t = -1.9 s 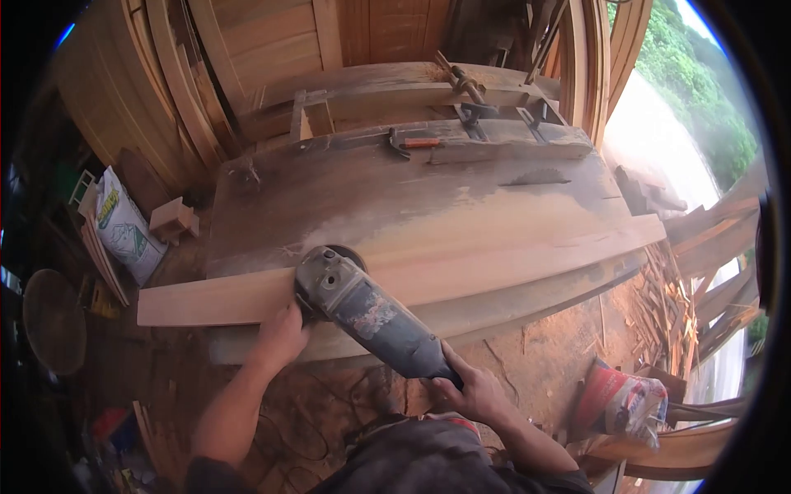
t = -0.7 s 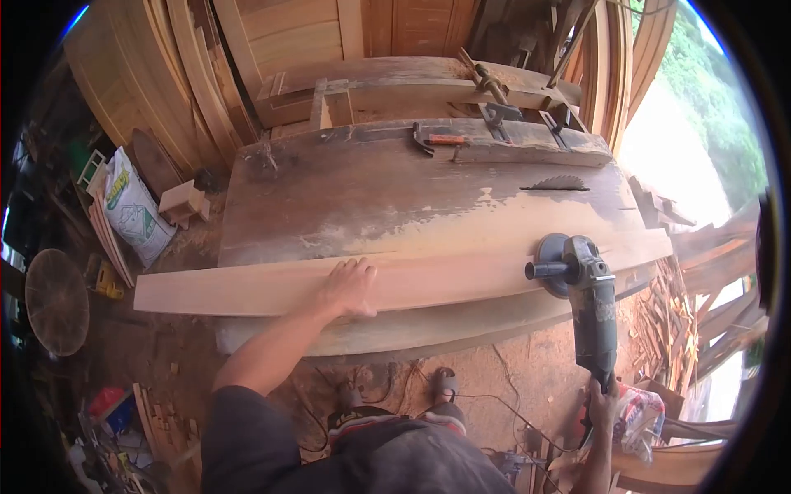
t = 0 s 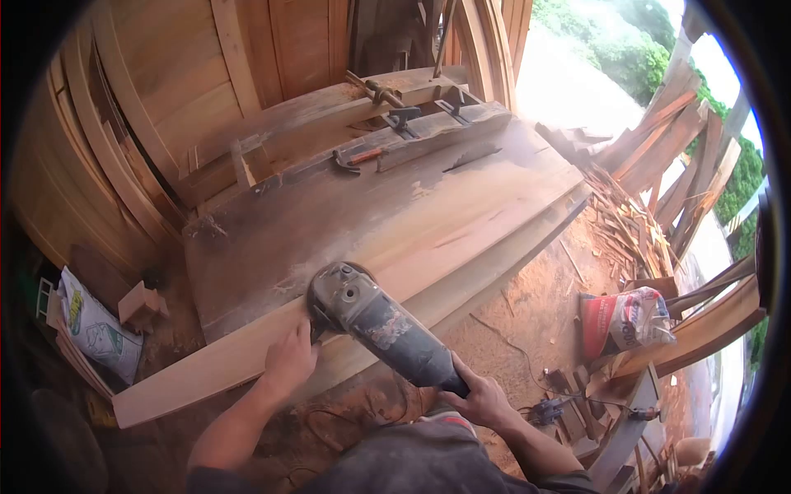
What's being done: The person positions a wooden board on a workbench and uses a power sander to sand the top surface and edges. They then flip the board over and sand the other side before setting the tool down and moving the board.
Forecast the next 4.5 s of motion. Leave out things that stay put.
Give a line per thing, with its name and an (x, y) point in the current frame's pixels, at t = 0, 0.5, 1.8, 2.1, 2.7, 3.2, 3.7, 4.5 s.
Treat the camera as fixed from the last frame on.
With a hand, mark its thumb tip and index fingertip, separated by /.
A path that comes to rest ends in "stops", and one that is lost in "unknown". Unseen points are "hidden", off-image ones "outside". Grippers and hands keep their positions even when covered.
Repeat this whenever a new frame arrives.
large grey angle sander: (386, 327) (520, 266) (382, 310) (494, 255) (591, 194) (550, 221) (595, 197) (606, 181)
left hand: (318, 348)/(302, 323) (467, 271)/(458, 251) (320, 348)/(299, 338) (445, 281)/(430, 272) (561, 189)/(558, 185) (510, 239)/(494, 222) (567, 198)/(559, 188) (582, 178)/(575, 170)
right hand: (442, 395)/(455, 350) (568, 315)/(567, 293) (459, 329)/(447, 295) (558, 288)/(549, 264) (623, 227)/(616, 222) (599, 251)/(590, 234) (628, 230)/(622, 220) (634, 210)/(630, 200)

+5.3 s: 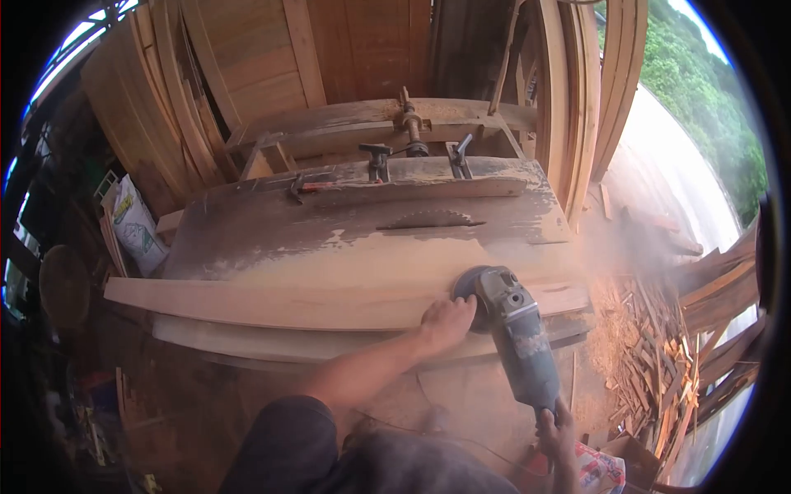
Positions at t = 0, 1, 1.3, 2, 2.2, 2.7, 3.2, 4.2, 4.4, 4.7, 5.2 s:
large grey angle sander: (519, 336) (381, 353) (503, 350) (592, 334) (596, 337) (602, 338) (506, 351) (309, 342) (369, 349) (437, 351) (523, 348)
left hand: (459, 318)/(463, 307) (318, 339)/(321, 313) (444, 330)/(448, 309) (550, 307)/(549, 290) (559, 309)/(556, 293) (563, 308)/(565, 296) (442, 331)/(448, 313) (260, 339)/(260, 327) (307, 339)/(309, 326) (372, 340)/(373, 322) (465, 333)/(464, 315)
right hand: (547, 410)/(548, 396) (417, 429)/(440, 397) (526, 429)/(539, 403) (602, 400)/(612, 383) (604, 403)/(614, 386) (604, 404)/(613, 389) (529, 428)/(539, 404) (353, 411)/(370, 380) (408, 424)/(427, 401) (473, 426)/(488, 405) (550, 418)/(553, 401)

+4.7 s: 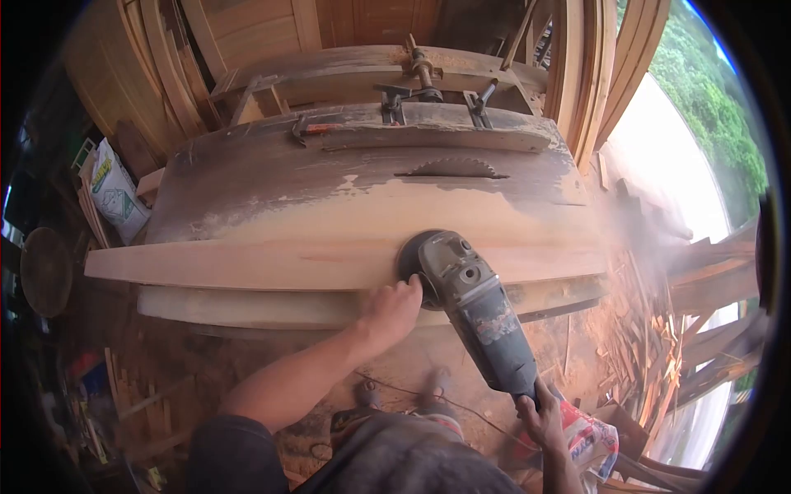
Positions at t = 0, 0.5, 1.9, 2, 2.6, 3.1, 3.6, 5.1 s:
large grey angle sander: (482, 314) (561, 311) (629, 298) (623, 295) (633, 298) (626, 301) (556, 297) (630, 298)
left hand: (407, 303)/(406, 282) (506, 294)/(503, 274) (598, 266)/(598, 260) (590, 267)/(588, 257) (604, 268)/(603, 262) (595, 272)/(594, 264) (496, 291)/(487, 272) (601, 271)/(600, 268)
right hand: (521, 396)/(529, 371) (586, 384)/(583, 366) (633, 362)/(633, 350) (630, 360)/(633, 345) (639, 360)/(643, 346) (631, 366)/(636, 350) (594, 364)/(597, 337) (639, 363)/(633, 355)

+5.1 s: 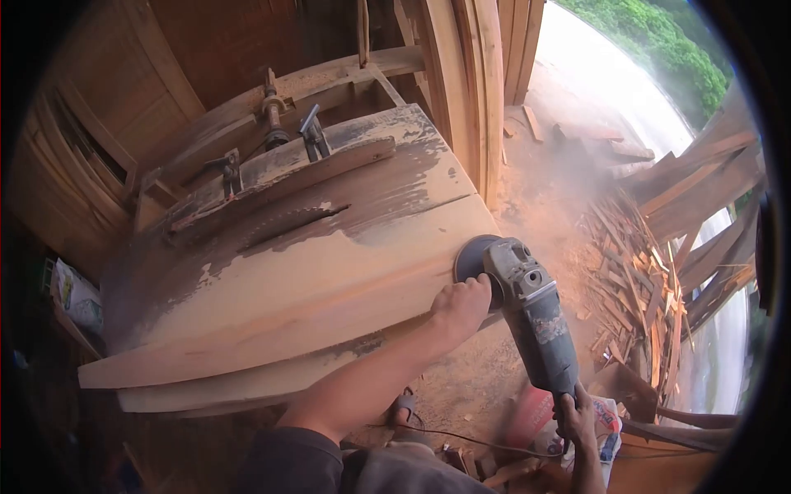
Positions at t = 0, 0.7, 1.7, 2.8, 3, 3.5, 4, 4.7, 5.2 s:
long pale wooden board: (290, 331) (290, 331) (290, 331) (290, 331) (290, 331) (290, 331) (290, 331) (290, 331) (154, 364)
large grey angle sander: (535, 316) (236, 398) (476, 343) (138, 403) (117, 400) (118, 402) (108, 400) (103, 402) (169, 419)
left hand: (475, 296)/(473, 291) (200, 398)/(193, 385) (413, 314)/(412, 309) (128, 400)/(126, 395) (115, 404)/(111, 396) (108, 399)/(108, 393) (101, 393)/(100, 388) (94, 399)/(92, 388) (105, 389)/(100, 368)
right hand: (566, 395)/(563, 379) (287, 466)/(301, 431) (511, 426)/(515, 407) (165, 453)/(174, 436) (132, 438)/(134, 418) (135, 448)/(145, 434) (120, 443)/(132, 436) (119, 447)/(122, 433) (175, 472)/(186, 467)

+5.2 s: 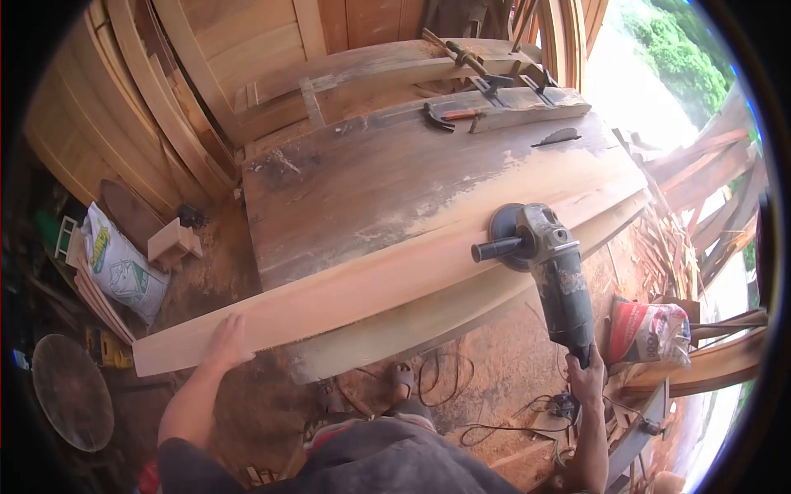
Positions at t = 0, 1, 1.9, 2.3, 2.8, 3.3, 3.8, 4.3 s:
long pale wooden board: (414, 269) (441, 256) stops
large grey angle sander: (557, 282) (366, 346) (162, 378) (293, 375) (420, 477) outside outside outside
left hand: (250, 355)/(242, 317) (288, 349)/(285, 332) (149, 390)/(143, 381) (229, 379)/(227, 361) (383, 448)/(391, 434) outside/(548, 490) outside outside
right hand: (571, 357)/(585, 333) (411, 435)/(433, 392) (192, 422)/(192, 385) (326, 461)/(341, 432) outside outside outside outside

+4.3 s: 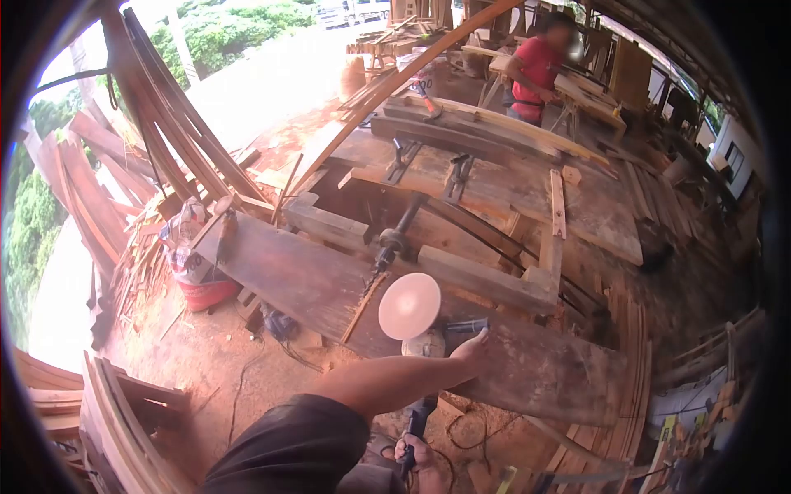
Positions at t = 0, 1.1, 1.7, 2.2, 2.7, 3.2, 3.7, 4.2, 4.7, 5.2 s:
long pale wooden board: (109, 432) hidden outside hidden hidden (105, 476) outside stops
small orange disc sander: (226, 237) (226, 237) (226, 237) (226, 237) (226, 237) (226, 237) (237, 222) (170, 317) (119, 453) hidden
right hand: (406, 435)/(401, 438) (423, 395)/(441, 394) outside/(153, 493) outside outside (143, 377)/(145, 374) (231, 230)/(245, 223) (161, 335)/(171, 327) (120, 454)/(127, 453) unknown

